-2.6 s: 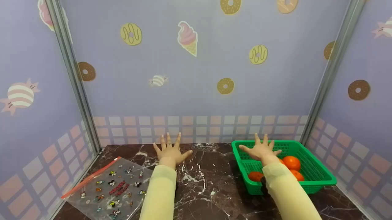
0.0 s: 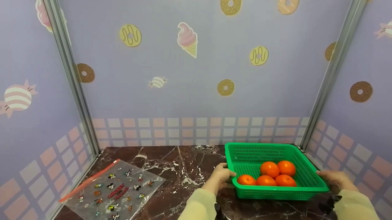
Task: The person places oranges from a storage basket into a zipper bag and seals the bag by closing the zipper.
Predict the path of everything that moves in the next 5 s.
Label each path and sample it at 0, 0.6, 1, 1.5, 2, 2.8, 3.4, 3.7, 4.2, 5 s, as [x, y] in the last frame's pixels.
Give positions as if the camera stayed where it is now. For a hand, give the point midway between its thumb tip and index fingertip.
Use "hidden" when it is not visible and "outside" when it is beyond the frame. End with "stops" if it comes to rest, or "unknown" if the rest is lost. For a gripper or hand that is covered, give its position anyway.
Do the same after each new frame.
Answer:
green plastic basket: [274, 171] [253, 174] [241, 175] [227, 180] [222, 184] stops
clear zipper bag with red seal and cartoon print: [113, 193] [113, 193] [113, 193] [113, 193] [113, 193] [113, 193] [113, 191] [113, 191] [125, 194] [122, 195]
orange: [247, 181] [225, 185] [213, 188] [198, 195] [192, 201] stops
orange: [266, 182] [245, 185] [233, 188] [219, 195] [214, 201] stops
orange: [285, 182] [265, 185] [254, 188] [240, 193] [236, 199] stops
orange: [269, 169] [251, 172] [238, 173] [226, 179] [222, 183] stops
orange: [286, 169] [266, 171] [256, 172] [244, 177] [240, 181] stops
left hand: [230, 167] [209, 167] [197, 171] [181, 178] [174, 183] [175, 185] [141, 178] [138, 188] [136, 194] [133, 202]
right hand: [312, 172] [288, 174] [278, 175] [267, 177] [261, 179] [263, 180] [261, 180] [260, 179] [264, 177] [264, 178]

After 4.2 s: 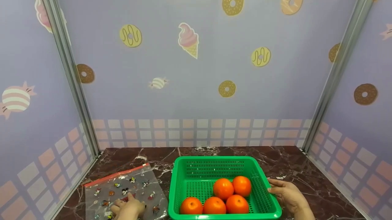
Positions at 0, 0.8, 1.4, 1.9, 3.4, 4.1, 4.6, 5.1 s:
clear zipper bag with red seal and cartoon print: [124, 197] [121, 198] [122, 200] [122, 200] [122, 196] [130, 193] [135, 193] [143, 193]
left hand: [135, 197] [132, 205] [145, 193] [147, 200] [144, 187] [151, 180] [157, 180] [161, 180]
right hand: [265, 181] [265, 181] [265, 181] [265, 181] [265, 181] [265, 181] [241, 167] [160, 183]

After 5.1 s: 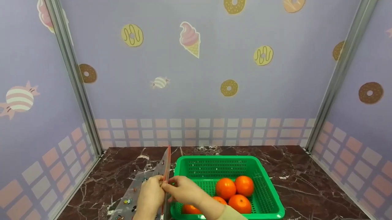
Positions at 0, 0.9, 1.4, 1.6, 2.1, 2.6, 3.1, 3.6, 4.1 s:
clear zipper bag with red seal and cartoon print: [145, 192] [154, 191] [157, 186] [157, 184] [161, 186] stops
left hand: [163, 179] [156, 177] [133, 170] [132, 165] [148, 163] [150, 163] stops
right hand: [162, 182] [172, 177] [186, 174] [190, 172] [185, 173] [187, 166] [187, 181] [182, 197] [182, 204]

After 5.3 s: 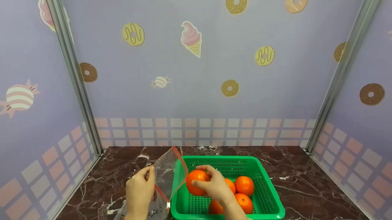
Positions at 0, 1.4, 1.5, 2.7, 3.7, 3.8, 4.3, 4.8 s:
orange: [198, 183] [172, 172] [172, 173] [155, 192] stops
right hand: [191, 171] [164, 164] [164, 166] [161, 174] [193, 172] [196, 173] [204, 190] [206, 203]

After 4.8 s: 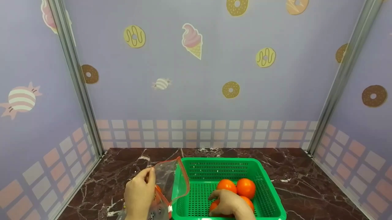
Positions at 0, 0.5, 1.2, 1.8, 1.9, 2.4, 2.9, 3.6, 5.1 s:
orange: [218, 208] [218, 208] [215, 203] [212, 186] [211, 184] [206, 177] [190, 172] [166, 180] [155, 200]
right hand: [206, 206] [209, 208] [204, 199] [205, 175] [205, 173] [202, 166] [185, 163] [159, 174] [158, 180]

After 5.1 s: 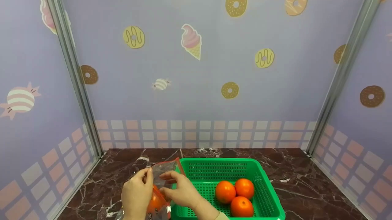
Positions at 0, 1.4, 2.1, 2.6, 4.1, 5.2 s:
right hand: [157, 180] [190, 175] [212, 179] [221, 186] [230, 205] [230, 201]

